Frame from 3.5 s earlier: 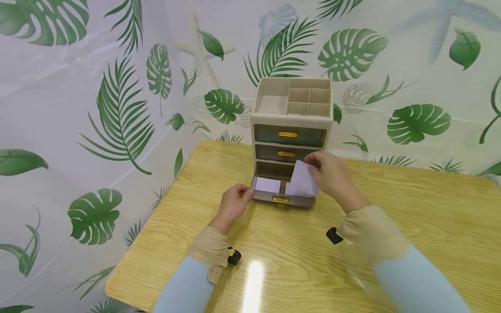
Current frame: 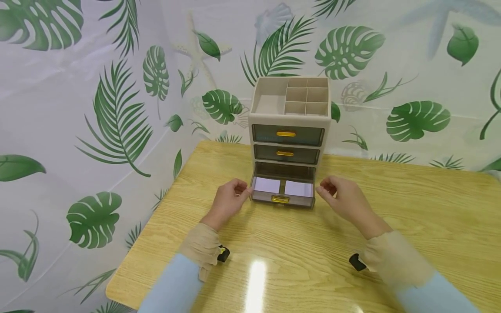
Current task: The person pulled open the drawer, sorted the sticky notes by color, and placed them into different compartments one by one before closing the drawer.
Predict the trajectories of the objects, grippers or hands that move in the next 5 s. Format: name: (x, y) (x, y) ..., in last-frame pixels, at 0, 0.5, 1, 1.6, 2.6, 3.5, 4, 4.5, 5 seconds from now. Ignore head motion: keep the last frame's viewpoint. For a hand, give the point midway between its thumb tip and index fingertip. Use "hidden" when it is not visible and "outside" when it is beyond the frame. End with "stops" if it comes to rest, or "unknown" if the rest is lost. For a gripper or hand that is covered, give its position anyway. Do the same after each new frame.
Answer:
translucent drawer with gold handle: (283, 192) (283, 192) (282, 192) (284, 191) (284, 183) (284, 179) (284, 176) (285, 174) hidden
left hand: (258, 186) (259, 191) (261, 192) (262, 191) (263, 183) (263, 178) (264, 175) (264, 172) unknown
right hand: (320, 186) (319, 201) (315, 201) (317, 199) (316, 190) (317, 185) (316, 182) (317, 179) unknown

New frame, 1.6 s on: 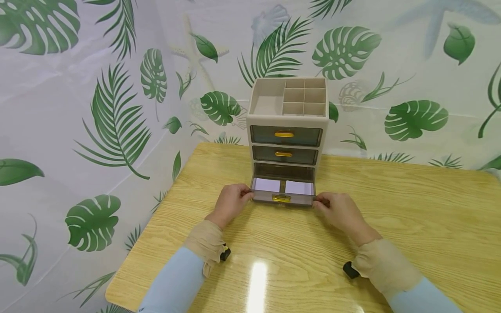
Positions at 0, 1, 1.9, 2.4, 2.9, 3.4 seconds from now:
translucent drawer with gold handle: (283, 191) (282, 184) (283, 179) (283, 177) (284, 175) hidden
left hand: (261, 192) (261, 183) (262, 179) (262, 176) (263, 173) unknown
right hand: (316, 199) (315, 191) (316, 185) (315, 182) (315, 179) unknown

